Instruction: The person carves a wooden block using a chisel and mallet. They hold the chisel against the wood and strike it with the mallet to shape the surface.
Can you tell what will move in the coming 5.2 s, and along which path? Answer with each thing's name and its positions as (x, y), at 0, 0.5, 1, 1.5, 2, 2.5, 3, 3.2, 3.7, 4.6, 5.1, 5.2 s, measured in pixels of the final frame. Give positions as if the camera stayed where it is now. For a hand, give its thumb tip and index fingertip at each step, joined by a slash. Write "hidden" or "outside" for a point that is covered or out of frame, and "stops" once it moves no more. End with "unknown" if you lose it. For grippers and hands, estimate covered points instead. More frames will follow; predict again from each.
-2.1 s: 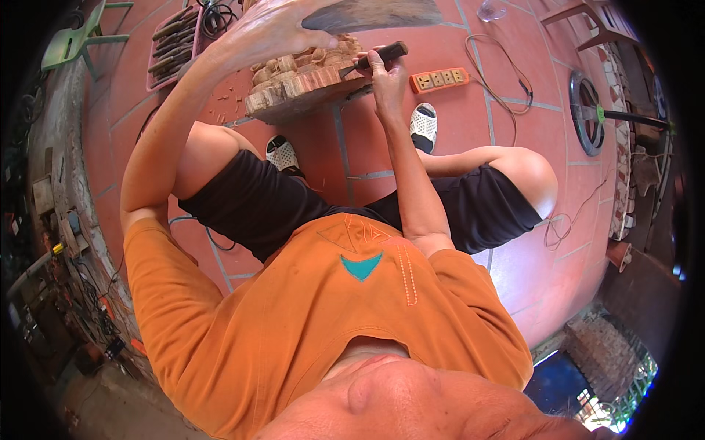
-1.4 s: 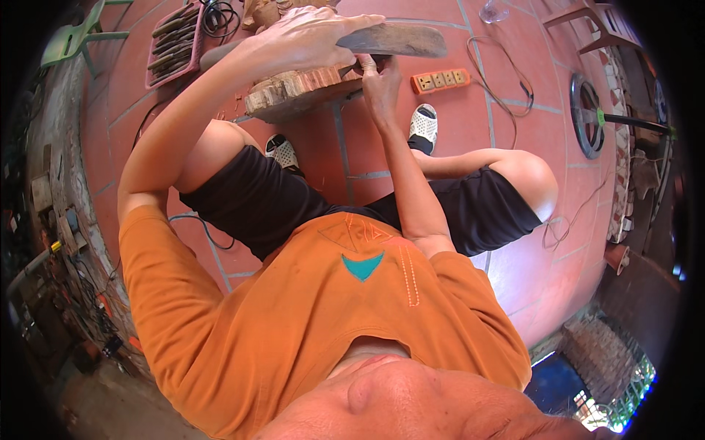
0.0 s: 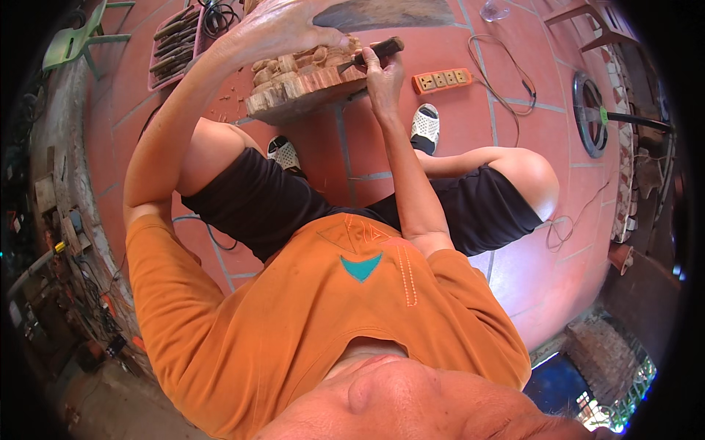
long wooden mallet: (331, 18) (346, 15) (352, 11) (323, 19) (334, 13) (337, 14) (319, 17) (313, 19) (323, 23) (288, 14) (232, 57) (230, 72)
dark-handled chisel: (371, 55) (368, 53) (368, 51) (371, 54) (367, 48) (354, 46) (373, 53) (373, 55) (361, 51) (370, 57) (368, 57) (368, 48)
left hand: (339, 42)/outside (358, 40)/outside (365, 33)/outside (335, 40)/outside (346, 36)/outside (341, 41)/outside (331, 39)/outside (329, 40)/outside (341, 48)/outside (313, 31)/outside (247, 12)/(261, 7) (244, 21)/(258, 17)
right hand: (365, 49)/(370, 46) (357, 48)/(363, 49) (357, 48)/(362, 49) (369, 46)/(370, 47) (353, 43)/(364, 42) (340, 44)/(356, 40) (369, 44)/(369, 47) (371, 46)/(370, 48) (348, 47)/(359, 45) (363, 48)/(365, 54) (361, 47)/(362, 49) (362, 43)/(360, 43)

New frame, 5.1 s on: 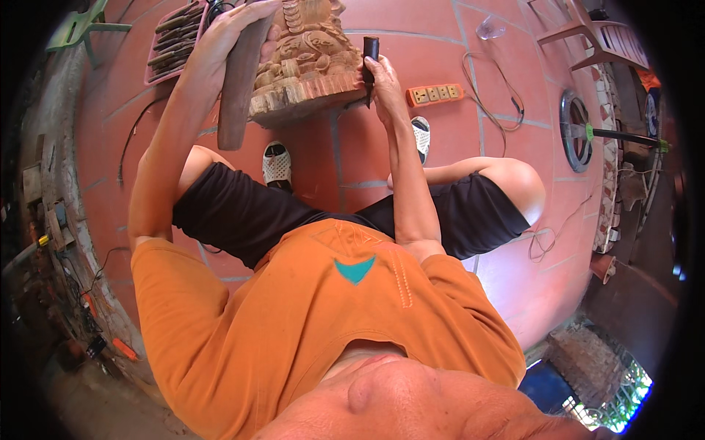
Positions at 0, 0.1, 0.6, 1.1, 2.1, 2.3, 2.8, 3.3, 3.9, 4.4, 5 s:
long wooden mallet: (245, 55) (241, 70) (243, 105) (244, 108) (258, 108) (258, 108) (260, 107) (271, 112) (267, 109) (274, 110) (276, 110)
dark-handled chisel: (370, 68) (371, 59) (317, 40) (311, 58) (309, 59) (310, 59) (310, 59) (308, 59) (332, 47) (322, 55) (312, 65)
left hand: (266, 11)/(278, 8) (263, 20)/(274, 18) (259, 103)/(257, 93) (256, 104)/(258, 95) (277, 108)/(268, 105) (277, 108)/(269, 105) (279, 108)/(271, 106) (290, 111)/(279, 109) (287, 110)/(279, 105) (295, 115)/(283, 107) (295, 114)/(281, 109)
right hand: (364, 58)/(364, 60) (366, 54)/(364, 54) (307, 46)/(305, 31) (305, 67)/(296, 48) (304, 68)/(295, 48) (307, 69)/(299, 45) (306, 70)/(297, 47) (306, 71)/(298, 49) (325, 52)/(319, 31) (316, 62)/(307, 40) (308, 75)/(300, 54)

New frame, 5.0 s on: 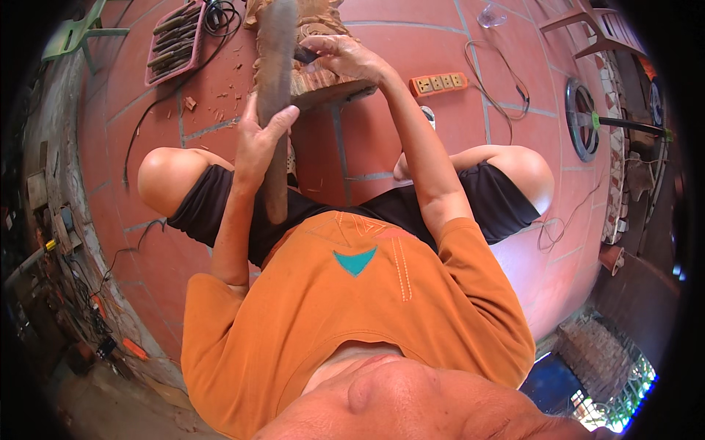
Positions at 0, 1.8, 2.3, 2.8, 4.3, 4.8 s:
long wooden mallet: (274, 104) (262, 110) (253, 102) (277, 104) (255, 104) (260, 104)
dark-handled chisel: (308, 57) (318, 57) (309, 59) (310, 59) (314, 44) (314, 47)
left hand: (293, 107)/(279, 103) (281, 113)/(273, 108) (281, 105)/(270, 101) (293, 114)/(278, 102) (275, 104)/(266, 102) (280, 104)/(271, 103)
right hand: (305, 68)/(296, 47) (313, 68)/(301, 49) (314, 68)/(297, 48) (314, 69)/(299, 49) (310, 53)/(304, 27) (310, 58)/(303, 35)

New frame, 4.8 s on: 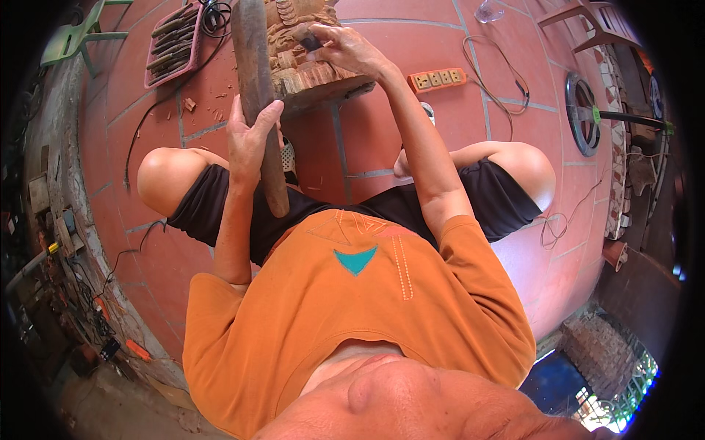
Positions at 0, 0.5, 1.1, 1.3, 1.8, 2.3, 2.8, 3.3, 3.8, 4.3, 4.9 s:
long wooden mallet: (258, 101) (274, 99) (249, 99) (251, 99) (249, 100) (255, 101) (262, 102) (266, 96) (269, 85) (266, 89) (272, 94)
dark-handled chisel: (312, 45) (307, 51) (297, 56) (326, 36) (340, 26) (328, 39) (334, 34) (330, 38) (310, 47) (305, 50) (320, 38)
left hand: (278, 101)/(269, 100) (291, 102)/(277, 95) (269, 91)/(261, 92) (268, 93)/(263, 95) (266, 93)/(261, 95) (275, 97)/(267, 97) (283, 97)/(274, 97) (284, 97)/(276, 98) (293, 91)/(280, 86) (288, 92)/(276, 87) (290, 95)/(283, 95)
right hand: (309, 56)/(301, 33) (305, 61)/(298, 39) (297, 65)/(291, 44) (315, 46)/(309, 26) (331, 33)/(327, 7) (318, 44)/(315, 22) (322, 43)/(321, 29) (325, 46)/(319, 32) (314, 58)/(306, 41) (310, 63)/(297, 38) (322, 49)/(314, 32)

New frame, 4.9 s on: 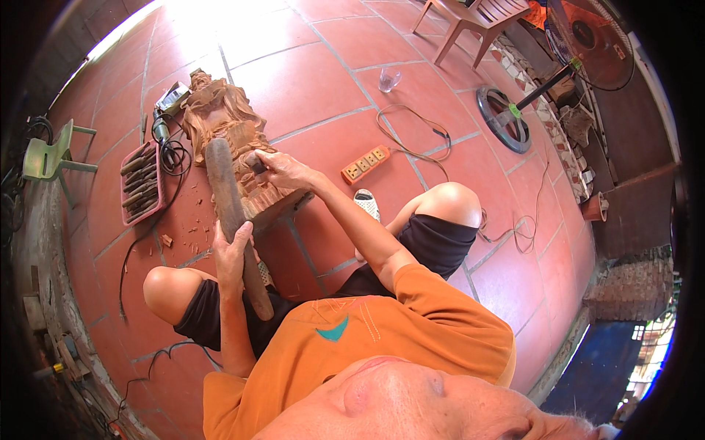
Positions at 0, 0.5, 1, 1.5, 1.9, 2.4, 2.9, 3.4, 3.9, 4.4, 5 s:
dark-handled chisel: (258, 166) (258, 166) (279, 157) (299, 154) (285, 179) (284, 178) (295, 177) (289, 152) (299, 161) (290, 166) (299, 164)
right hand: (262, 176)/(252, 163) (261, 179)/(251, 165) (270, 164)/(272, 150) (282, 158)/(288, 152) (283, 195)/(286, 180) (283, 186)/(288, 177) (294, 189)/(300, 187) (279, 141)/(281, 144) (284, 152)/(289, 147) (270, 164)/(277, 161) (282, 158)/(290, 152)

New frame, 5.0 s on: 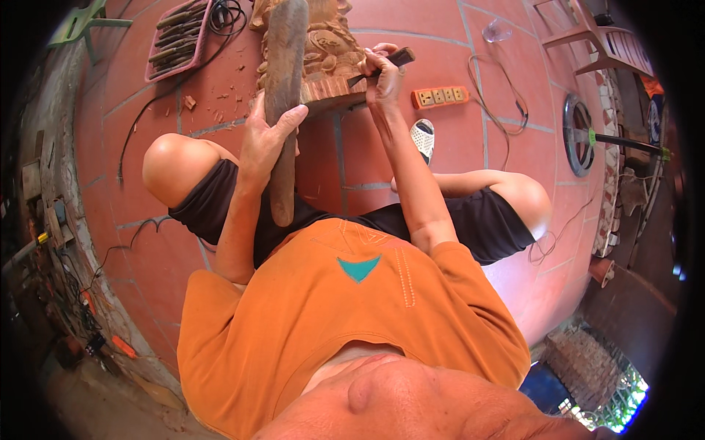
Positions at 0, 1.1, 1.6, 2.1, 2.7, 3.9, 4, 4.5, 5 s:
dark-handled chisel: (382, 66) (384, 60) (377, 61) (388, 66) (371, 58) (353, 53) (352, 52) (347, 53) (338, 53)
right hand: (365, 51)/(377, 49) (367, 44)/(378, 43) (353, 50)/(364, 47) (365, 52)/(375, 49) (346, 55)/(350, 47) (341, 62)/(341, 43) (340, 60)/(340, 40) (334, 63)/(337, 36) (334, 62)/(326, 37)

